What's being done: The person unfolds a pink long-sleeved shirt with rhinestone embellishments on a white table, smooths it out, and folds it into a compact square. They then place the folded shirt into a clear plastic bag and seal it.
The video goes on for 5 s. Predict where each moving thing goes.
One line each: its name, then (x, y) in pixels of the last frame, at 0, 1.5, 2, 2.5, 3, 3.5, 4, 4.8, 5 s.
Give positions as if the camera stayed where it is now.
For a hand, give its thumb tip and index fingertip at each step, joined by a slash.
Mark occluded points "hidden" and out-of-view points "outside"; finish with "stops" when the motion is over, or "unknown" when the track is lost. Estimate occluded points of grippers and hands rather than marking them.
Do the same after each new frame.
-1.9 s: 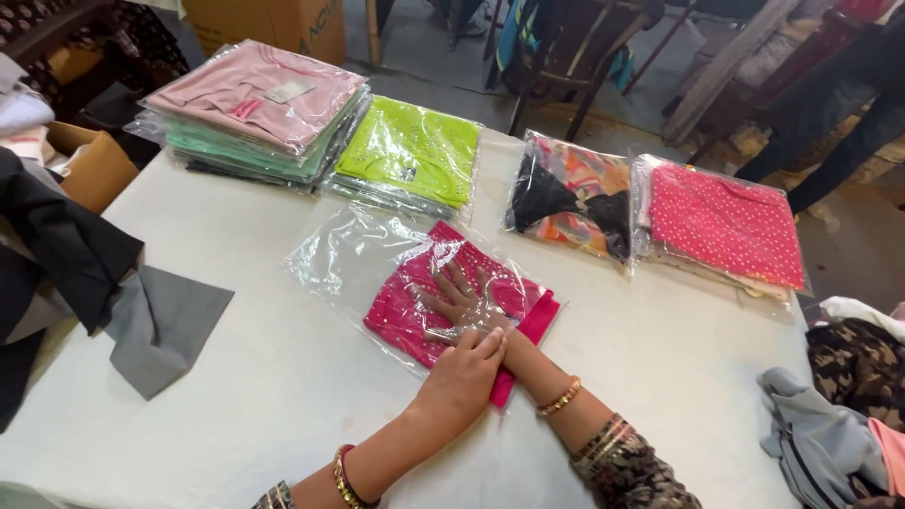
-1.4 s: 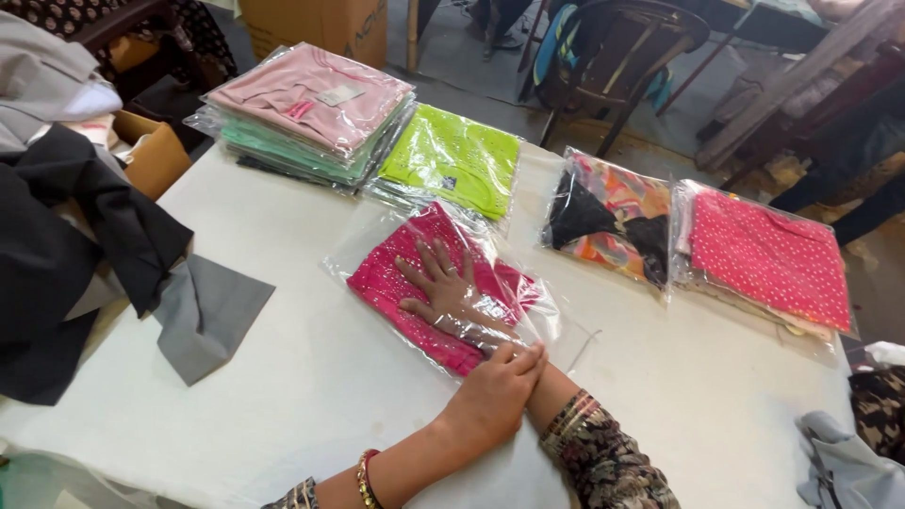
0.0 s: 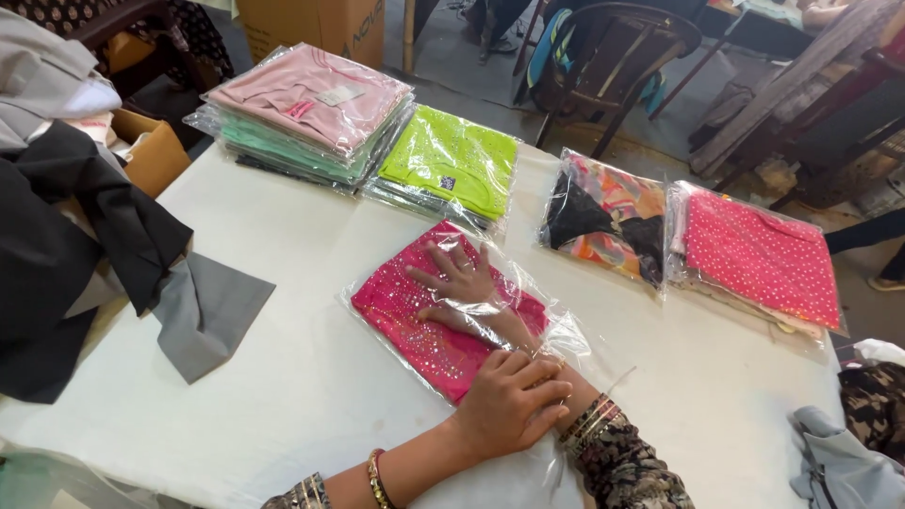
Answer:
magenta rhinestone shirt: (447, 308) (447, 301) (444, 303) (459, 316) (526, 329) (539, 333) (539, 333) (551, 337) (549, 330)
clear plastic bag: (481, 339) (479, 339) (478, 348) (483, 354) (530, 381) (543, 394) (542, 389) (553, 390) (549, 383)
left hand: (562, 411)/(565, 389) (563, 409)/(566, 386) (540, 371)/(535, 356) (465, 320)/(442, 272) (521, 336)/(529, 286) (441, 400)/(478, 399) (443, 393)/(454, 377) (483, 427)/(468, 355) (474, 423)/(479, 384)
right hand: (417, 321)/(410, 268) (422, 349)/(409, 304) (506, 377)/(495, 350) (614, 325)/(617, 311) (646, 457)/(622, 429) (633, 445)/(620, 431) (653, 402)/(640, 385) (628, 435)/(621, 399) (631, 424)/(626, 399)

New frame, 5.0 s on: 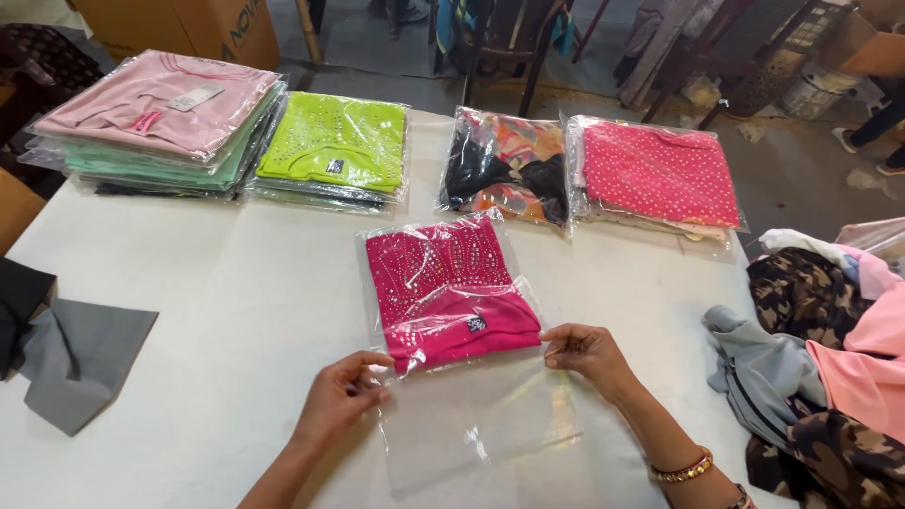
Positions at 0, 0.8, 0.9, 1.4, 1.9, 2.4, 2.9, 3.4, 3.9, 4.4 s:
magenta rhinestone shirt: (451, 293) (446, 314) (447, 315) (449, 316) (450, 318) (449, 317) (446, 310) stops
clear plastic bag: (464, 344) (446, 316) (447, 317) (449, 316) (450, 318) (449, 317) (447, 315) (446, 306) (445, 303) (447, 313)
left hand: (392, 401)/(393, 361) (356, 393)/(365, 386) (342, 395)/(360, 389) (449, 282)/(440, 241) (450, 285)/(438, 243) (447, 286)/(438, 242) (435, 401)/(464, 321) (401, 390)/(444, 357) (381, 393)/(437, 362) (374, 359)/(352, 312)
right hand: (550, 363)/(543, 340) (541, 376)/(541, 373) (552, 393)/(537, 383) (447, 293)/(456, 247) (447, 297)/(456, 249) (446, 298)/(455, 250) (498, 393)/(464, 316) (509, 379)/(481, 356) (541, 370)/(515, 344) (530, 363)/(534, 315)

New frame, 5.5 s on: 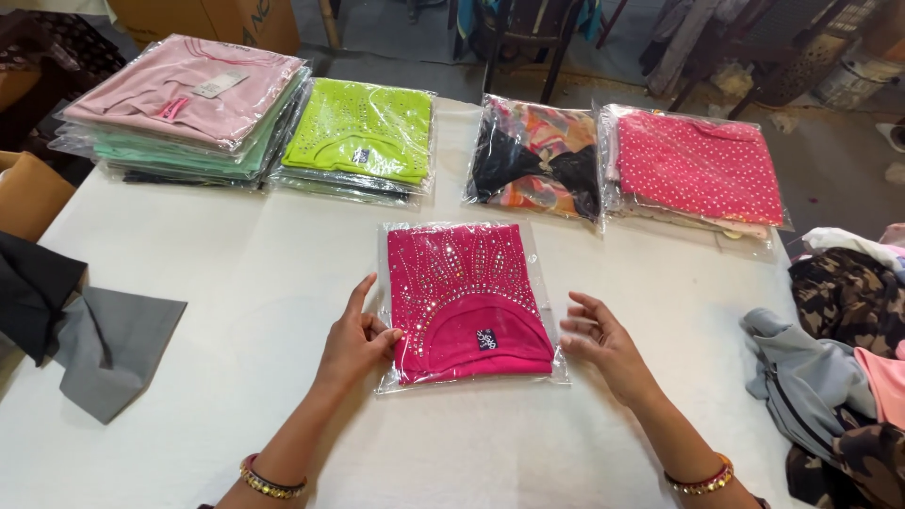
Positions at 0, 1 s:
left hand: (400, 333)/(372, 274) (389, 319)/(402, 294)
right hand: (565, 340)/(570, 298) (537, 321)/(534, 289)

